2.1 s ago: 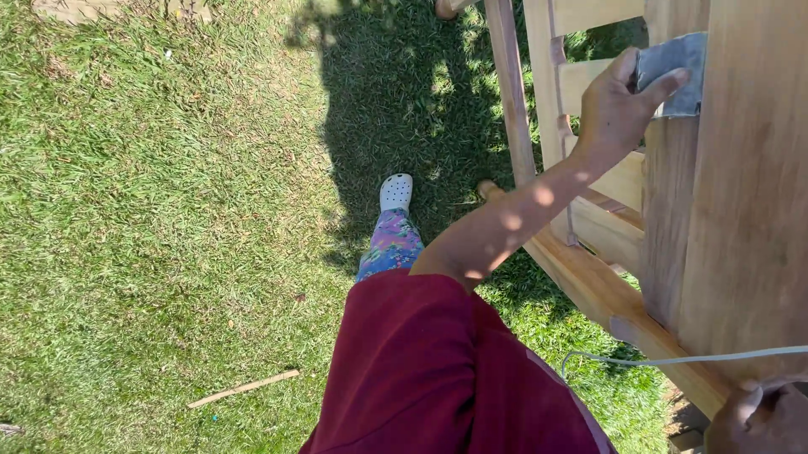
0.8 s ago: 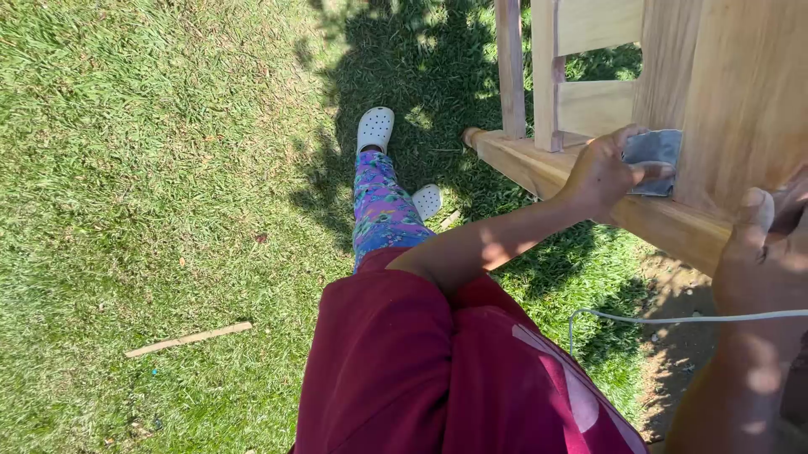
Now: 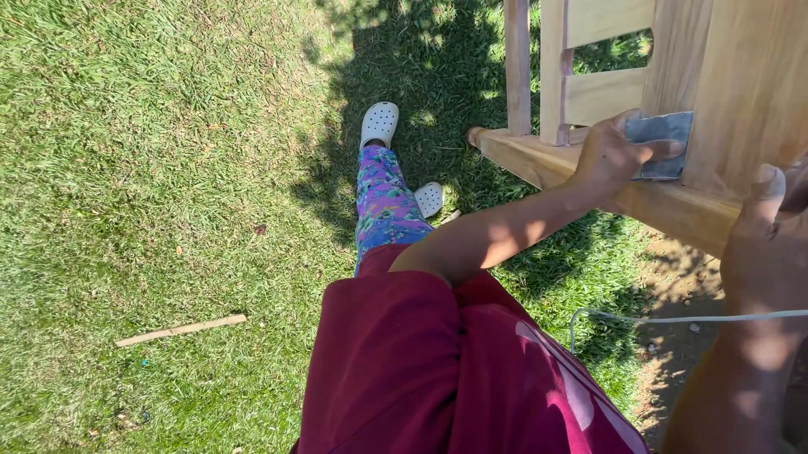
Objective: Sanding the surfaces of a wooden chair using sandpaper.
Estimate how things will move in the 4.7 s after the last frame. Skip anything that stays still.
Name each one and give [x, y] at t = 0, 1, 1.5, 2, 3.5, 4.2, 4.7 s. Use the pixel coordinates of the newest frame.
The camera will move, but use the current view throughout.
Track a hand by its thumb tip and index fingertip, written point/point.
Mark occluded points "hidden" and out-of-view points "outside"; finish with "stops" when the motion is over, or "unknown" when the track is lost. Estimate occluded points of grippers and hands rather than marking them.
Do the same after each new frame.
folded gray sandpaper: [659, 145] [657, 142] [657, 132] [659, 126] outside outside outside
left hand: [677, 142]/[666, 127] [673, 141]/[659, 129] [676, 134]/[667, 116] [678, 131]/[667, 112] outside outside outside
right hand: [770, 183]/[775, 179] [772, 177]/[771, 173] [777, 197]/[768, 180] [785, 200]/[761, 176] [796, 231]/[771, 233] [769, 247]/[736, 254] [777, 231]/[743, 249]

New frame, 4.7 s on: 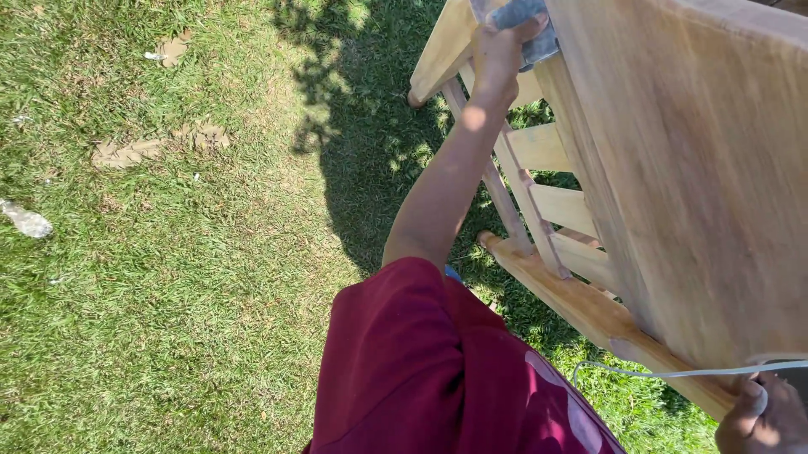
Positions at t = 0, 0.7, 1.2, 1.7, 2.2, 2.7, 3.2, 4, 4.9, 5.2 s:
folded gray sandpaper: [524, 28] [566, 198] [562, 288] [504, 326] [453, 283] [473, 285] [540, 325] [623, 344] [667, 79] [713, 150]
left hand: [544, 25]/[537, 17] [579, 195]/[579, 182] [568, 279]/[580, 277] [498, 306]/[499, 288] [435, 287]/[437, 272] [465, 277]/[423, 227] [541, 327]/[542, 309] [630, 355]/[633, 336] [678, 89]/[660, 75] [721, 161]/[707, 144]
right hand: [746, 380]/[728, 386] [748, 393]/[731, 390] [659, 395]/[661, 384] [527, 357]/[522, 342] [479, 289]/[487, 278] [497, 306]/[500, 296] [569, 349]/[562, 336] [642, 368]/[635, 358] [762, 408]/[746, 402] [763, 393]/[714, 391]

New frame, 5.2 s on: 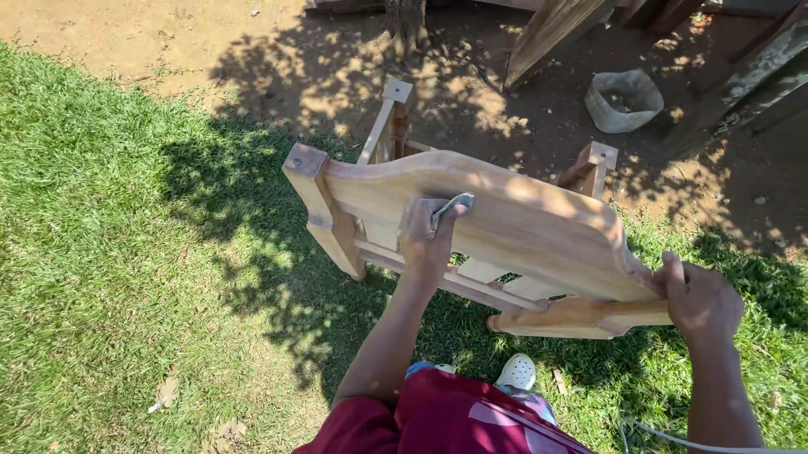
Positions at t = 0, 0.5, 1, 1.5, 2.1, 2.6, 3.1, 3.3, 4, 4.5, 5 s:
folded gray sandpaper: [453, 207] [435, 195] [563, 225] [467, 196] [590, 232] [574, 224] [569, 227] [605, 250] [649, 279] [628, 272] [589, 256]
left hand: [462, 207]/[447, 207] [456, 197]/[441, 198] [544, 228]/[542, 222] [473, 196]/[457, 197] [571, 232]/[568, 223] [567, 228]/[567, 223] [562, 231]/[561, 230] [592, 254]/[590, 247] [639, 288]/[637, 277] [618, 277]/[615, 273] [585, 267]/[583, 256]
right hand: [669, 259]/[660, 281] [684, 266]/[672, 283] [680, 267]/[670, 278] [687, 262]/[672, 271] [672, 250]/[666, 270] [666, 244]/[663, 249] [682, 240]/[673, 249] [677, 238]/[671, 255] [674, 238]/[672, 257] [678, 239]/[674, 255] [667, 237]/[658, 248]

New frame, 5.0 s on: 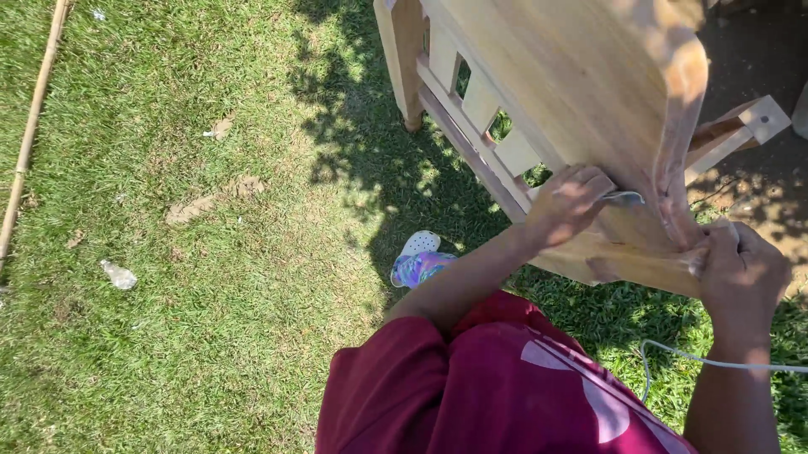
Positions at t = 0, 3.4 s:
folded gray sandpaper: [621, 197] [523, 4]
left hand: [608, 207]/[615, 192] [533, 12]/[521, 0]
right hand: [723, 229]/[705, 239] [743, 313]/[723, 329]

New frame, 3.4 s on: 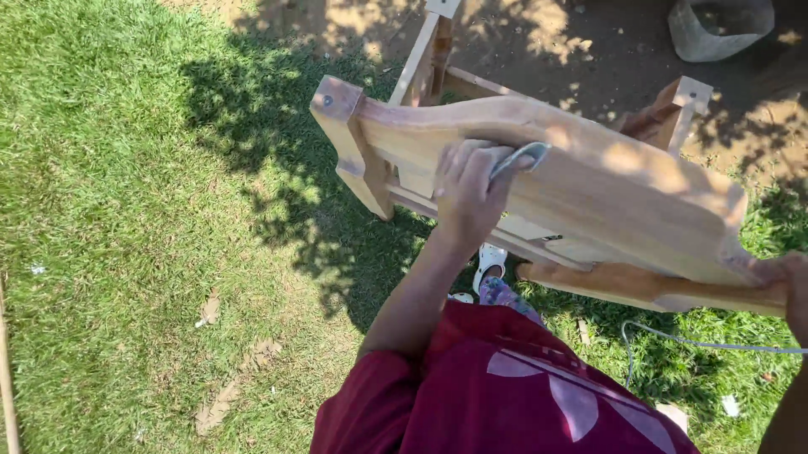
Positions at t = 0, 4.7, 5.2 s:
folded gray sandpaper: [521, 158] [408, 116] [408, 112]
left hand: [534, 161]/[521, 158] [410, 131]/[401, 116] [426, 131]/[415, 114]

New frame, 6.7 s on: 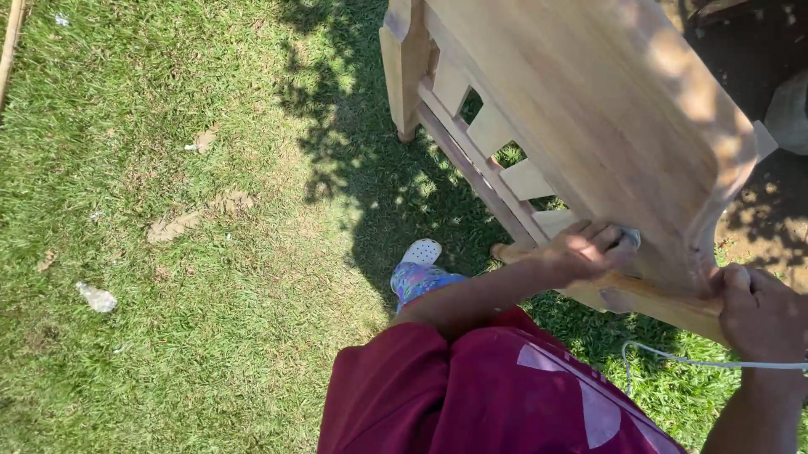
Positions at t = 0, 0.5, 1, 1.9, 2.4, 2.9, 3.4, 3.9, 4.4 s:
folded gray sandpaper: [626, 237] [608, 200] [590, 168] [625, 236] [653, 258] [653, 246] [650, 240] [659, 262] [676, 286]
left hand: [613, 244]/[626, 231] [606, 220]/[610, 201] [597, 191]/[594, 182] [620, 236]/[617, 226] [642, 261]/[644, 250] [641, 251]/[639, 244] [628, 240]/[637, 231] [641, 261]/[645, 255] [651, 291]/[666, 280]
right hand: [738, 272]/[716, 282] [726, 271]/[710, 280] [735, 271]/[718, 279] [758, 283]/[753, 287] [765, 278]/[741, 298] [769, 280]/[738, 293] [770, 283]/[732, 297] [771, 274]/[738, 293] [771, 267]/[742, 278]

